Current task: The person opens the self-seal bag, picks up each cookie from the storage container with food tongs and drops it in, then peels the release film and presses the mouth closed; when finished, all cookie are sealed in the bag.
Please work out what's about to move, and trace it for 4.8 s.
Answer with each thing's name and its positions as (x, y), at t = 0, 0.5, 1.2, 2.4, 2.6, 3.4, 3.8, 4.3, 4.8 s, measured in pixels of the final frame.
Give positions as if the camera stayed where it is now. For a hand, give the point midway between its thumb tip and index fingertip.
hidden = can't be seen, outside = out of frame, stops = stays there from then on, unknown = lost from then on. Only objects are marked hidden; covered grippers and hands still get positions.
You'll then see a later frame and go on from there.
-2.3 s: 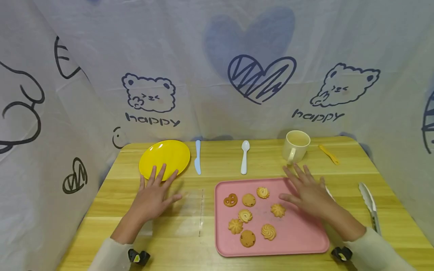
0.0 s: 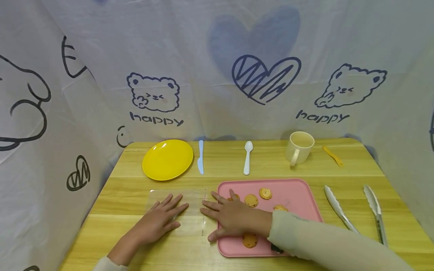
clear plastic self-seal bag: (183, 213) (182, 213) (182, 211) (181, 208) (181, 207) (179, 206) stops
left hand: (186, 209) (183, 206) (183, 205) (178, 202) (176, 200) (170, 195) stops

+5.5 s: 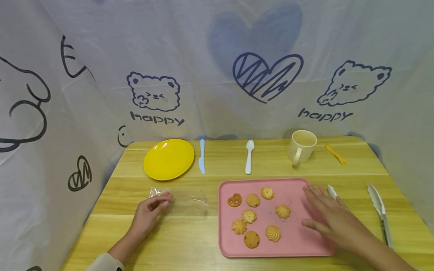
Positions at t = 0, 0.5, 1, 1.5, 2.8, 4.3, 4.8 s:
metal food tongs: (376, 213) (376, 213) (376, 213) (364, 218) (362, 211) (271, 200) (259, 198)
right hand: (296, 199) (341, 205) (363, 212) (360, 213) (359, 207) (270, 196) (258, 195)

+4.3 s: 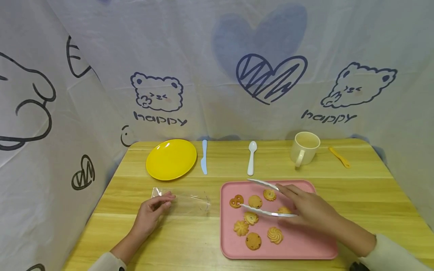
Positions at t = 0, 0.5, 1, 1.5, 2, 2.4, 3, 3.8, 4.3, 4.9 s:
metal food tongs: (274, 202) (262, 200) (261, 202) (261, 203) (254, 199) (238, 199) (221, 201) (201, 207) (201, 207) (208, 204)
brown pretzel-shaped cookie: (237, 201) (237, 201) (237, 201) (236, 202) (230, 199) (214, 200) (199, 204) (179, 210) stops
right hand: (272, 198) (261, 196) (259, 197) (259, 198) (253, 196) (238, 196) (222, 197) (202, 202) (203, 202) (211, 200)

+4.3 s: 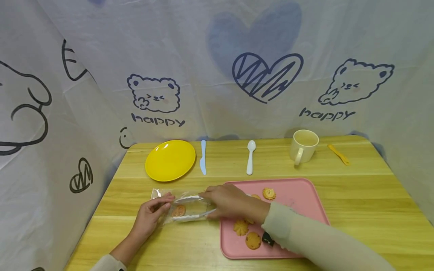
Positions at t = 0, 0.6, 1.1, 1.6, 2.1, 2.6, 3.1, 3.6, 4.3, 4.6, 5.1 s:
metal food tongs: (199, 208) (206, 205) (220, 202) (237, 202) (259, 203) (275, 203) (288, 200) (291, 199) (289, 198) stops
right hand: (202, 203) (210, 200) (224, 198) (241, 199) (260, 200) (276, 201) (287, 198) (289, 196) (287, 196) stops

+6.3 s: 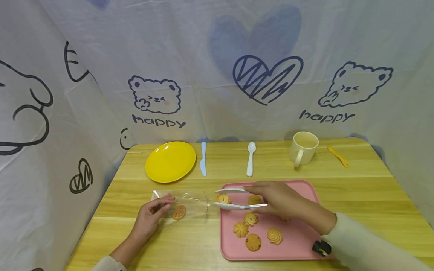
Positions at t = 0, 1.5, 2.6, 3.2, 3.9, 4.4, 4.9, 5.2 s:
metal food tongs: (244, 199) (202, 207) (201, 209) (206, 207) (219, 206) (234, 207) (248, 212) (259, 214)
pale ring swirl cookie: (223, 199) (185, 211) stops
right hand: (244, 196) (204, 204) (204, 205) (210, 202) (222, 202) (235, 203) (249, 209) (259, 210)

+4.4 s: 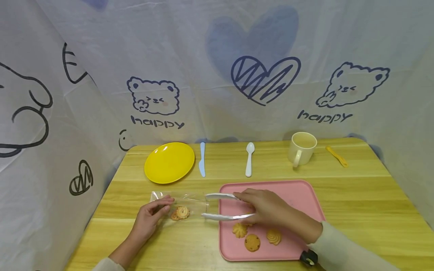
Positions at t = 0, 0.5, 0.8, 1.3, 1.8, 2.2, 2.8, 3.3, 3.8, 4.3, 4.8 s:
metal food tongs: (233, 207) (247, 212) (258, 214) (279, 216) (302, 220) (309, 223) (309, 223) (308, 219) (295, 215) (276, 207) (262, 201)
golden flower-shaped cookie: hidden hidden hidden (283, 214) (283, 214) (283, 214) (284, 213) (283, 210) (269, 207) (249, 200) (237, 197)
right hand: (234, 204) (248, 209) (258, 211) (280, 213) (303, 218) (310, 222) (311, 222) (309, 219) (296, 213) (276, 205) (264, 200)

